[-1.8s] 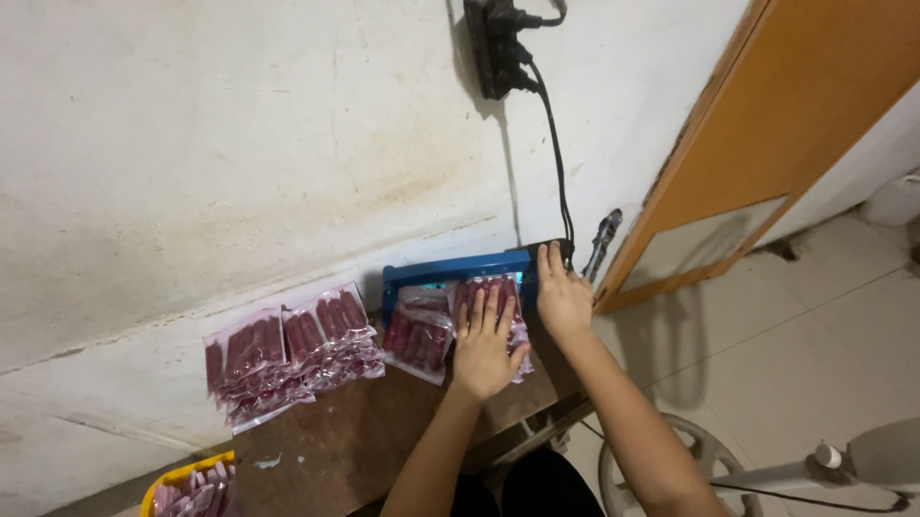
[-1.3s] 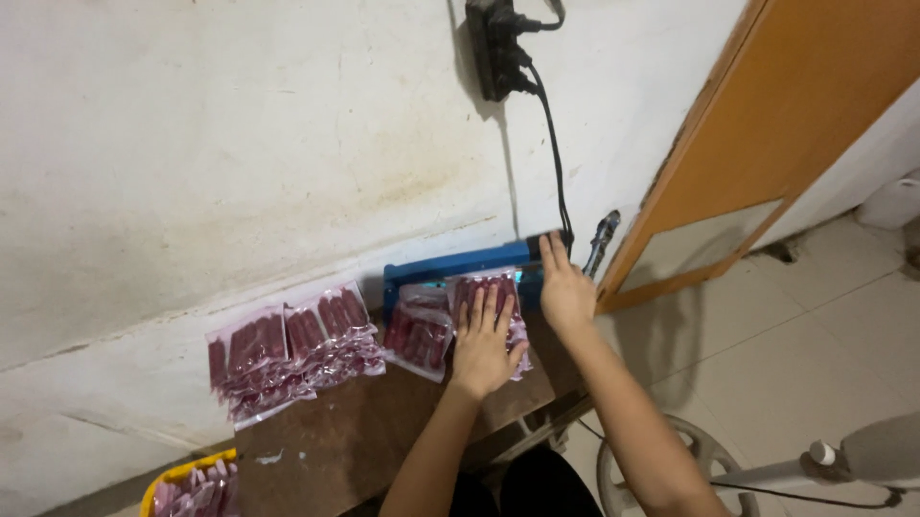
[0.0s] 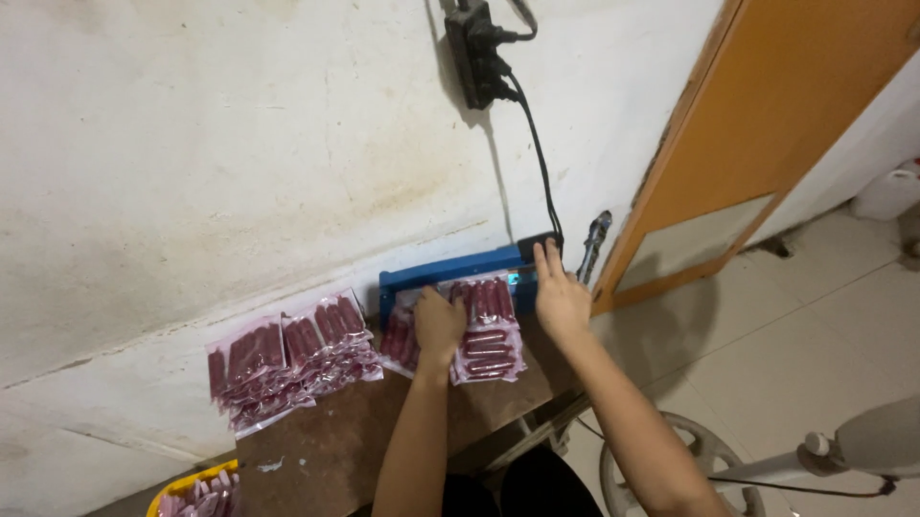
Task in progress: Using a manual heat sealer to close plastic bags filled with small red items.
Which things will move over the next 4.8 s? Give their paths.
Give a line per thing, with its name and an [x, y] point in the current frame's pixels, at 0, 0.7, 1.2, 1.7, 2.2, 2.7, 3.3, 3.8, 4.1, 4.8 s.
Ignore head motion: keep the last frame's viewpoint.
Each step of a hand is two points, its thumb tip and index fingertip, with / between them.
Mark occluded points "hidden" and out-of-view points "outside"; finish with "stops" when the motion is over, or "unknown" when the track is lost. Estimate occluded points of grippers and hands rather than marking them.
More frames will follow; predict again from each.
plastic bag of red sausages: [483, 302] [478, 298] [482, 302] [441, 354] [329, 315] [328, 320] stops
plastic bag of red sausages: [401, 339] [401, 339] [401, 339] [401, 339] [401, 339] [401, 339] [395, 336] [432, 357] [456, 360] [463, 389]
left hand: [460, 300]/[436, 297] [471, 295]/[441, 288] [484, 315]/[472, 295] [408, 341]/[407, 342] [311, 305]/[271, 294] [317, 323]/[306, 315] [363, 356]/[353, 337] [418, 366]/[404, 355] [440, 368]/[428, 355] [453, 359]/[452, 362]
right hand: [552, 284]/[538, 247] [545, 283]/[530, 237] [509, 280]/[509, 266] [456, 309]/[454, 315] [340, 305]/[348, 284] [425, 310]/[435, 306] [403, 323]/[404, 310] [485, 319]/[486, 317] [469, 348]/[474, 338] [467, 355]/[471, 351]

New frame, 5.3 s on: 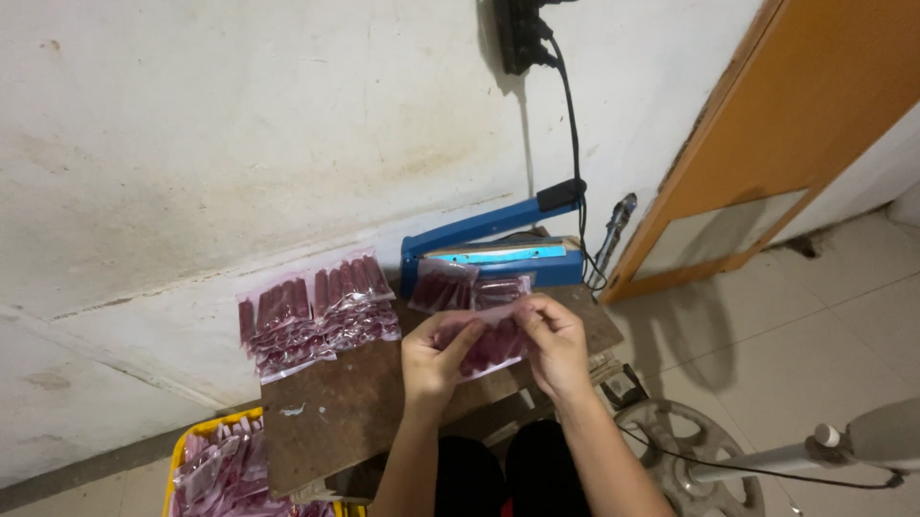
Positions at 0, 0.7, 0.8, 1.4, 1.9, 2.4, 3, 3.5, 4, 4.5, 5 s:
plastic bag of red sausages: [486, 342] [506, 317] [506, 311] [501, 263] stops
left hand: [483, 319]/[478, 313] [473, 308]/[469, 303] [467, 295]/[464, 295] [469, 237]/[460, 253] [460, 238]/[456, 252] [530, 312]/[517, 267] stops
right hand: [517, 309]/[517, 310] [541, 284]/[543, 282] [542, 279]/[541, 279] [526, 240]/[534, 245] [525, 241]/[541, 240] [536, 240]/[550, 236] [562, 243]/[550, 217] [562, 251]/[551, 225] [561, 253]/[550, 223] [569, 233]/[553, 203] [566, 253]/[554, 220]

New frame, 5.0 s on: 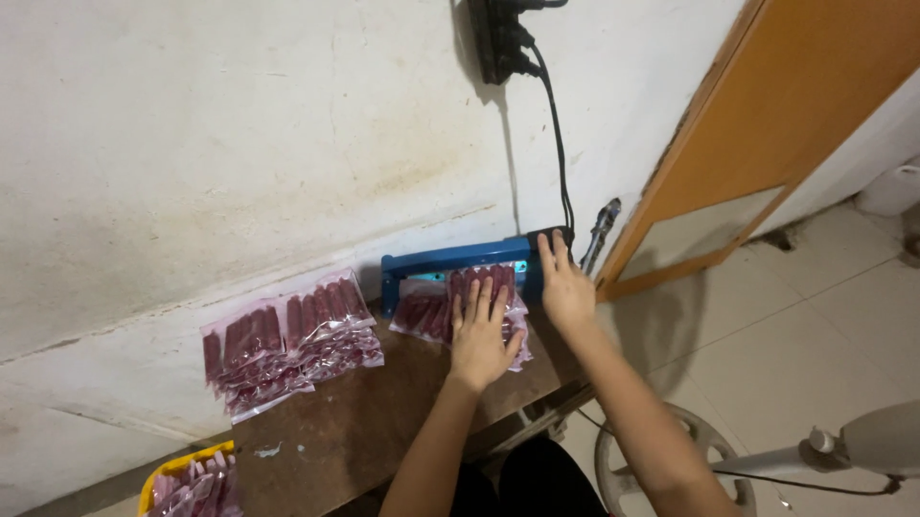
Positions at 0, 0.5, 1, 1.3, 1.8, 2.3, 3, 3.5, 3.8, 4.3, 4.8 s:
plastic bag of red sausages: [483, 287] [483, 294] [482, 288] [484, 286] [467, 340] [299, 416] [284, 417] [284, 425] stops
plastic bag of red sausages: [421, 312] [421, 312] [421, 312] [421, 312] [421, 312] [421, 312] [397, 305] [453, 370] [476, 367] [493, 358] [490, 350]
left hand: [523, 335]/[505, 289] [470, 304]/[445, 292] [474, 288]/[446, 290] [487, 284]/[468, 285] [460, 352]/[436, 319] [284, 418]/[236, 406] [285, 408]/[219, 420] [423, 366]/[430, 363] [461, 361]/[464, 350] [470, 349]/[472, 343] [466, 333]/[467, 328]
right hand: [555, 270]/[541, 236] [555, 277]/[542, 241] [557, 255]/[542, 216] [551, 256]/[539, 220] [490, 329]/[492, 308] [457, 295]/[475, 283] [428, 298]/[426, 303] [491, 319]/[492, 327] [518, 334]/[509, 329] [527, 325]/[522, 321] [536, 316]/[533, 315]

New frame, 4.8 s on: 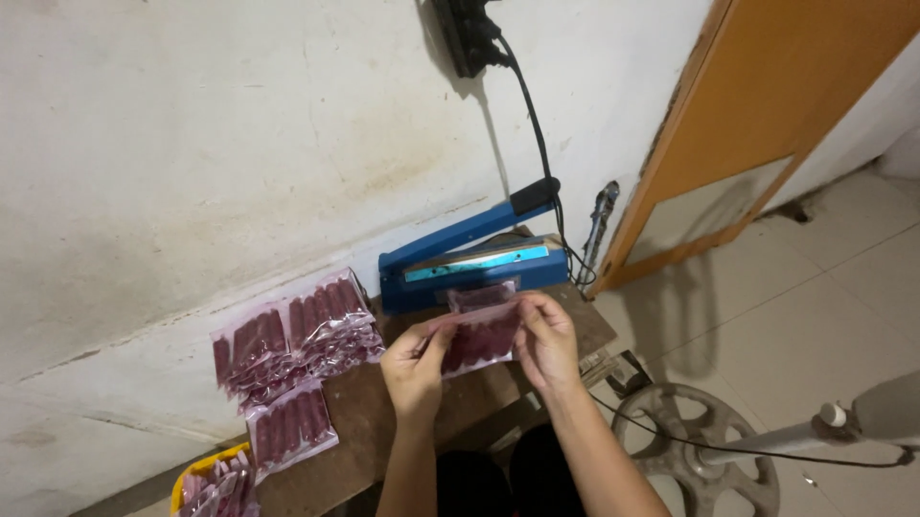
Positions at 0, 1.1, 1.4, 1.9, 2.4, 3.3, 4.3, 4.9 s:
plastic bag of red sausages: [479, 339] [477, 271] [479, 272] [475, 271] [478, 272] stops
left hand: [453, 323]/[453, 319] [447, 248]/[437, 261] [446, 252]/[440, 255] [517, 324]/[491, 273] [520, 325]/[492, 273] [525, 324]/[499, 273] [523, 324]/[500, 273] [463, 280]/[448, 285]
right hand: [525, 303]/[522, 303] [502, 243]/[509, 245] [502, 244]/[511, 247] [510, 243]/[517, 239] [536, 239]/[524, 212] [538, 265]/[525, 228] [544, 248]/[531, 225] [540, 244]/[532, 219]

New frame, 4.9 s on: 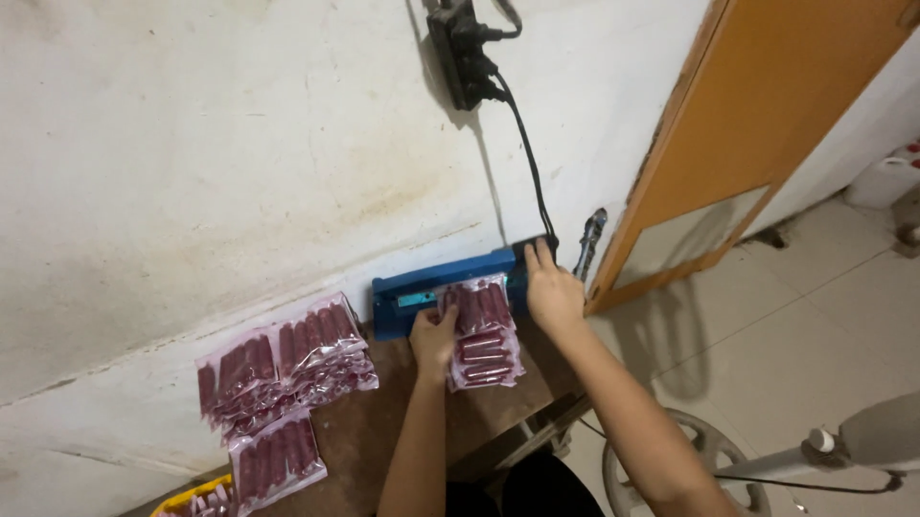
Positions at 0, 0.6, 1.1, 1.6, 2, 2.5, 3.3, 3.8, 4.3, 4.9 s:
plastic bag of red sausages: [476, 304] [479, 300] [449, 349] [382, 402] [369, 407] [362, 420] stops
left hand: [459, 308]/[443, 313] [482, 298]/[467, 297] [436, 354]/[411, 328] [252, 503]/[226, 486] outside outside outside outside outside outside
right hand: [538, 273]/[530, 248] [527, 271]/[527, 238] [474, 347]/[473, 328] [400, 394]/[412, 383] [383, 405]/[395, 379] [356, 453]/[374, 422] [364, 442]/[366, 410] unknown

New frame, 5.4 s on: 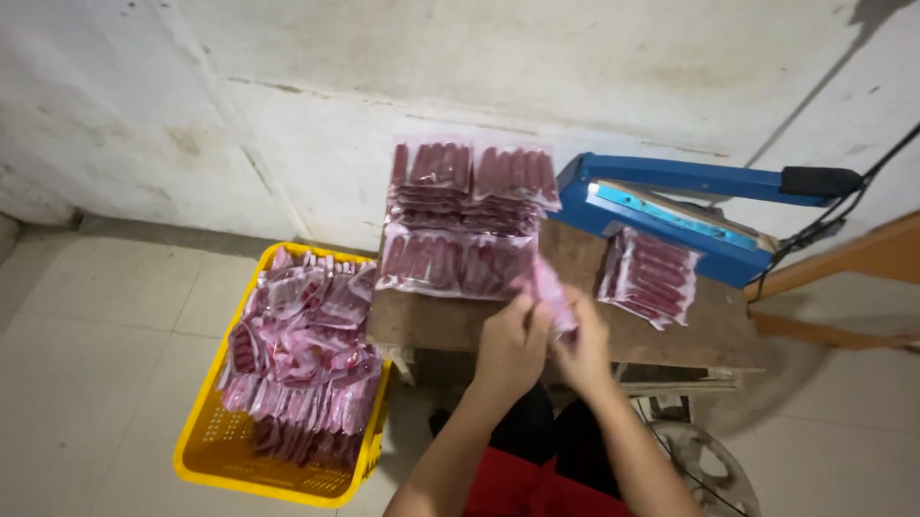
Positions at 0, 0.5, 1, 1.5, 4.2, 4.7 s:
bunch of pink sausage bags: [551, 297] [601, 224] [576, 224] [574, 224] hidden hidden
bunch of pink sausage bags: hidden hidden hidden hidden [320, 450] [298, 453]
left hand: [543, 307]/[540, 319] [577, 246]/[564, 245] [583, 249]/[540, 244] [590, 260]/[555, 242] [318, 443]/[311, 436] [282, 468]/[298, 449]
right hand: [542, 328]/[558, 286] [590, 239]/[610, 215] [608, 242]/[614, 222] [606, 236]/[617, 210] unknown

